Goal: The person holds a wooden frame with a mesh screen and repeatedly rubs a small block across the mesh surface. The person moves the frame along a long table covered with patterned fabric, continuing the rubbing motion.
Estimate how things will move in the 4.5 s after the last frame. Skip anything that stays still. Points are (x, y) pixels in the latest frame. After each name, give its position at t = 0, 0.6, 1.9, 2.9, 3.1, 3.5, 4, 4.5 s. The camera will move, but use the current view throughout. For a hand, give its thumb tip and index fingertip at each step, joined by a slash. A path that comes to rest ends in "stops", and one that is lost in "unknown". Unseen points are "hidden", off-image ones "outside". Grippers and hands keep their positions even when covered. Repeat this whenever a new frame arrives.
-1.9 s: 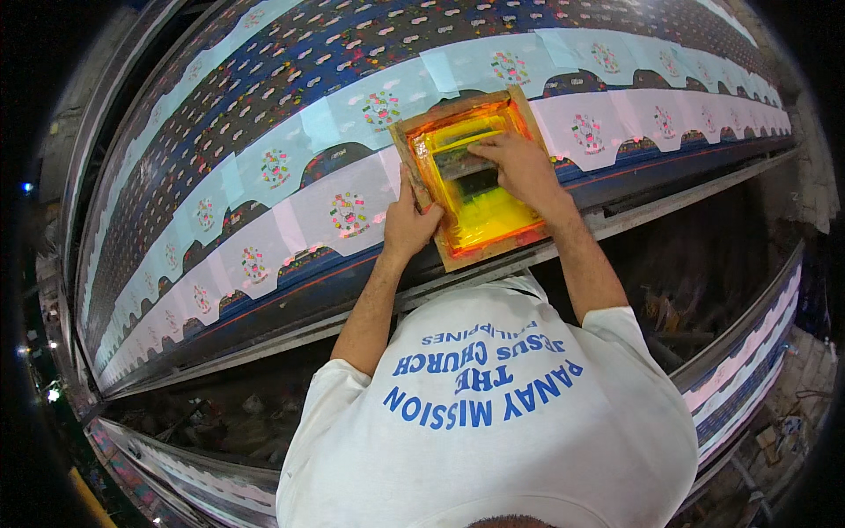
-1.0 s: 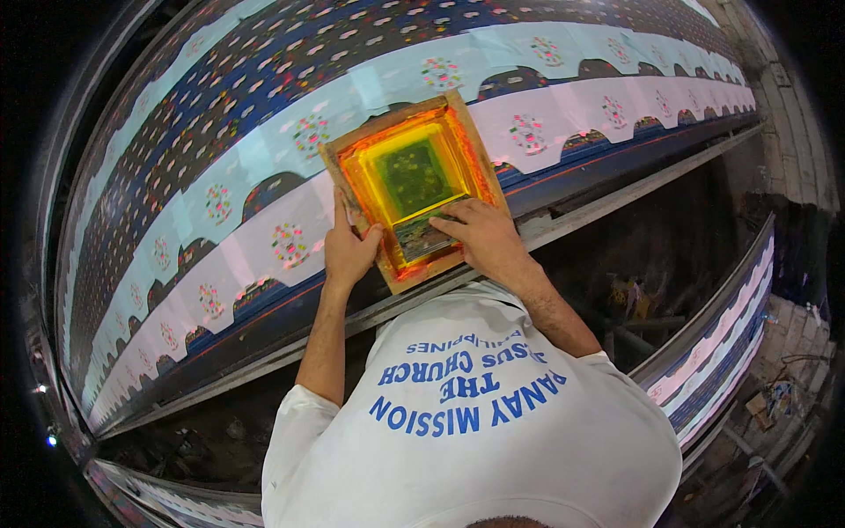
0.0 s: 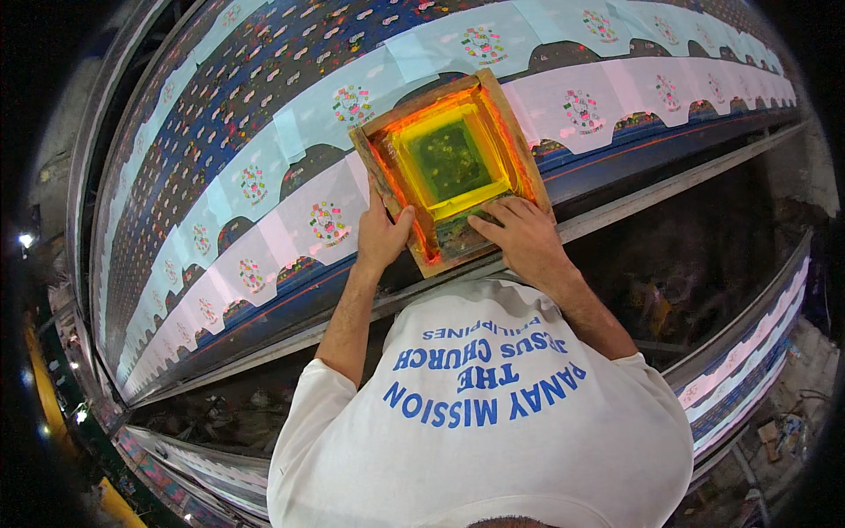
small squeegee block: (473, 226) (439, 139) (467, 206) (447, 143) (429, 130) (463, 210) (450, 118) (483, 214)
left hand: (410, 207)/(371, 170) (267, 225)/(251, 191) unknown
right hand: (504, 238)/(476, 218) (476, 136)/(443, 125) (502, 212)/(474, 198) (488, 141)/(450, 129) (461, 124)/(426, 114) (500, 211)/(464, 199) (489, 118)/(453, 101) (514, 227)/(486, 204)

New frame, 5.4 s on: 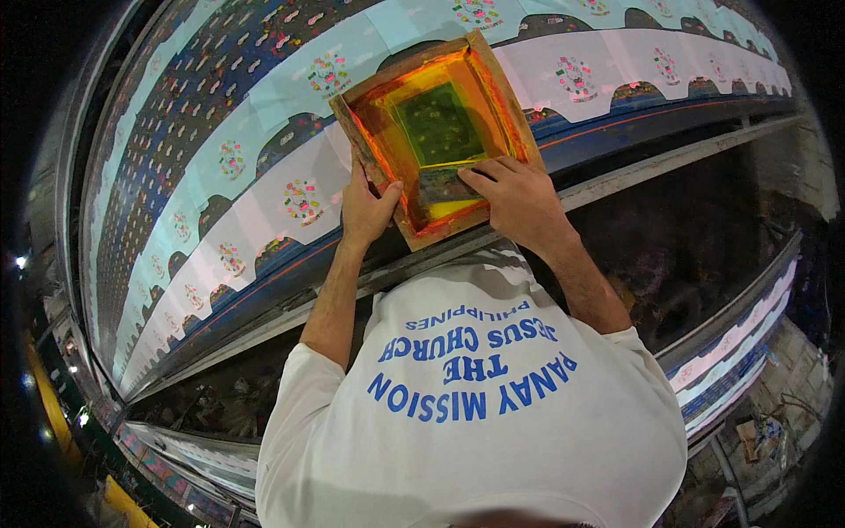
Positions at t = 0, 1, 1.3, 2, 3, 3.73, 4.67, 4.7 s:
wooden screen-printing frame: (441, 137) (441, 139) (448, 140) (443, 138) (583, 88) (577, 95) (587, 90) (595, 87)
small squeegee block: (458, 182) (459, 179) (441, 110) (476, 180) (596, 141) (597, 139) (603, 138) (609, 135)
left hand: (398, 183)/(354, 139) (402, 181)/(357, 143) (405, 179)/(360, 140) (399, 172)/(355, 134) (519, 121)/(487, 78) (534, 117)/(491, 73) (539, 115)/(499, 72) (544, 114)/(504, 69)
right hand: (492, 203)/(469, 174) (491, 181)/(461, 166) (466, 108)/(441, 100) (509, 187)/(480, 166) (615, 157)/(599, 134) (623, 140)/(601, 125) (626, 149)/(609, 126) (629, 148)/(613, 126)

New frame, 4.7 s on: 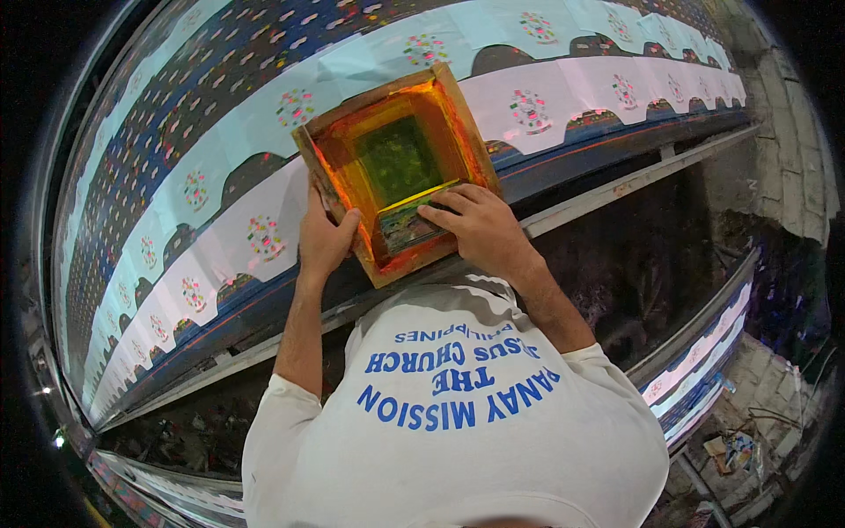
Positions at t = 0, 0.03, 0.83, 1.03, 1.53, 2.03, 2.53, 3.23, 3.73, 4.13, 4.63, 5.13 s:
wooden screen-printing frame: (399, 172) (405, 167) (522, 118) (508, 122) (521, 119) (521, 123) (548, 108) (617, 97) (603, 97) (614, 101) (619, 97) (668, 93)
small squeegee block: (421, 220) (428, 216) (545, 161) (552, 166) (511, 90) (534, 134) (567, 153) (634, 133) (619, 89) (607, 65) (633, 127) (684, 119)
left hand: (357, 205)/(321, 165) (359, 205)/(322, 164) (471, 148)/(444, 114) (471, 149)/(447, 119) (487, 134)/(456, 102) (484, 142)/(449, 117) (504, 135)/(467, 97) (585, 108)/(561, 82) (586, 107)/(560, 80) (594, 107)/(560, 81) (589, 111)/(558, 85) (641, 100)/(621, 68)
right hand: (455, 226)/(427, 207) (459, 225)/(430, 206) (564, 173)/(548, 153) (574, 178)/(554, 159) (535, 93)/(514, 79) (560, 139)/(539, 124) (588, 165)/(572, 146) (644, 146)/(636, 127) (631, 98)/(621, 83) (620, 67)/(608, 56) (649, 140)/(636, 123) (691, 131)/(685, 116)

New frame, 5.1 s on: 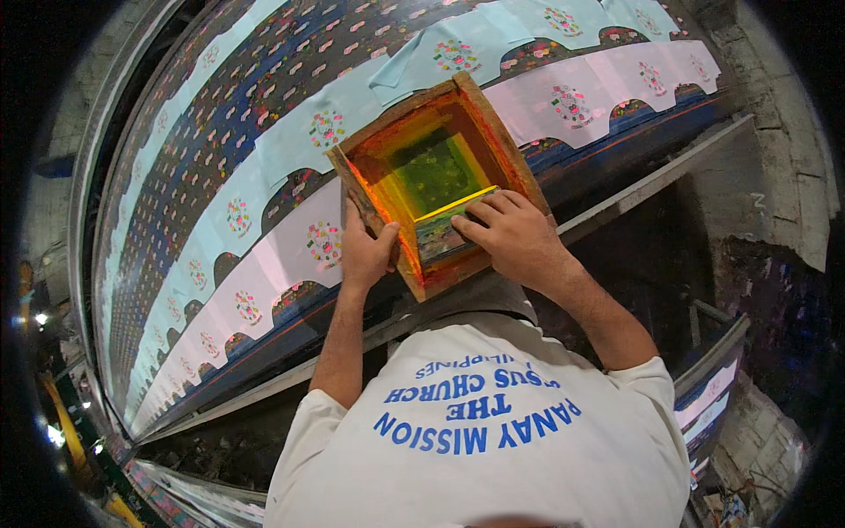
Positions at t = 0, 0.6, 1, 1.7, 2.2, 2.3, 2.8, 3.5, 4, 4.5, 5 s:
wooden screen-printing frame: (440, 182) (445, 176) (448, 174) (454, 176) (513, 138) (543, 126) (566, 116) (565, 122) (563, 124) (622, 91) (645, 89)
small squeegee block: (458, 227) (476, 224) (444, 162) (475, 208) (542, 180) (571, 166) (597, 152) (556, 91) (588, 141) (649, 123) (668, 121)
left hand: (390, 221)/(355, 187) (399, 218)/(375, 187) (407, 214)/(367, 191) (416, 214)/(367, 194) (462, 180)/(417, 142) (494, 162)/(449, 127) (518, 152)/(486, 119) (527, 147)/(478, 120) (535, 151)/(482, 129) (589, 120)/(551, 80) (615, 112)/(586, 69)
right hand: (481, 239)/(461, 219) (498, 234)/(474, 217) (474, 167)/(451, 154) (511, 211)/(477, 196) (568, 194)/(545, 171) (595, 181)/(575, 158) (611, 163)/(598, 144) (579, 91)/(555, 78) (613, 148)/(591, 131) (666, 137)/(650, 115) (683, 136)/(670, 114)

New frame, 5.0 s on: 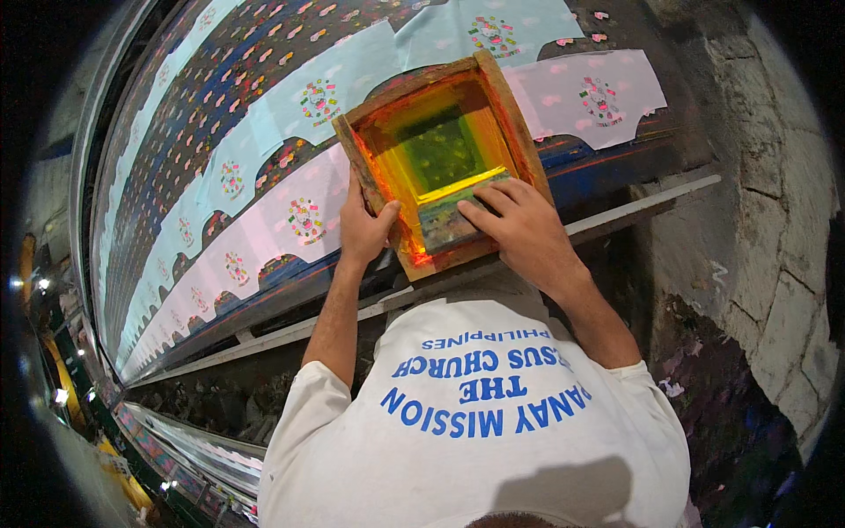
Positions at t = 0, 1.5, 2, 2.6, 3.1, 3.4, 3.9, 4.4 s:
wooden screen-printing frame: (445, 161) (472, 145) (595, 114) stops
small squeegee block: (463, 213) (493, 200) (613, 163) (612, 161) (591, 90) (559, 67) (614, 176) (591, 66)
left hand: (391, 200)/(352, 154) (418, 189)/(373, 142) (543, 141)/(500, 90) (536, 138)/(499, 87) (549, 135)/(505, 85) (549, 136)/(502, 87) (542, 118)/(508, 90) (538, 117)/(505, 92)
right hand: (498, 229)/(466, 204) (529, 218)/(496, 188) (637, 189)/(618, 152) (629, 186)/(617, 154) (618, 105)/(598, 80) (583, 72)/(561, 56) (638, 182)/(617, 170) (619, 72)/(597, 53)

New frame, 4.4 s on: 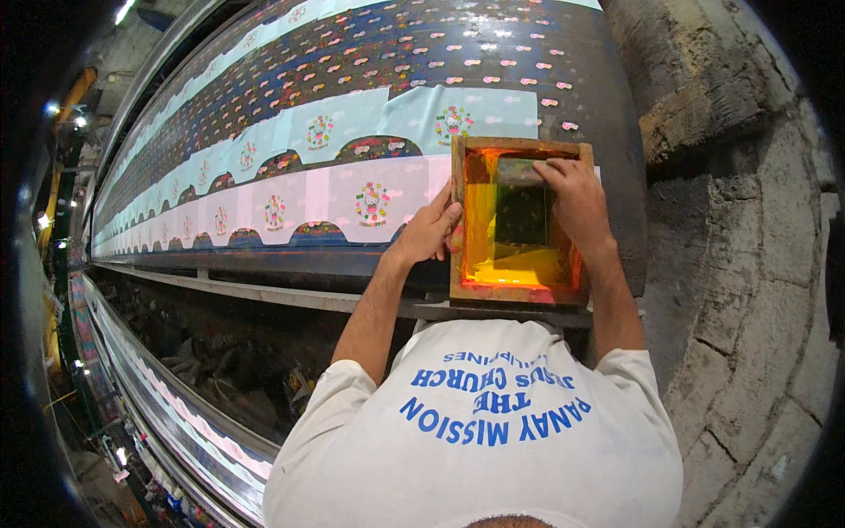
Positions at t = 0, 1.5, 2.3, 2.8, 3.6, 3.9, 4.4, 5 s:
wooden screen-printing frame: (523, 220) (518, 217) (443, 216) (268, 327) (209, 372) (179, 359) (158, 354) (137, 330)
small squeegee block: (532, 173) (511, 273) (437, 303) (304, 379) (231, 387) (194, 365) (166, 356) (141, 335)
left hand: (460, 206)/(452, 178) (456, 205)/(446, 184) (379, 236)/(360, 204) (262, 364)/(250, 355) (222, 401)/(214, 401) (190, 386)/(187, 392) (167, 375)/(165, 380) (139, 349)/(139, 352)
right hand: (560, 185)/(541, 162) (535, 289)/(514, 267) (538, 294)/(521, 261) (315, 355)/(323, 335) (215, 358)/(228, 352) (177, 336)/(191, 327) (152, 332)/(163, 328) (133, 311)/(146, 312)

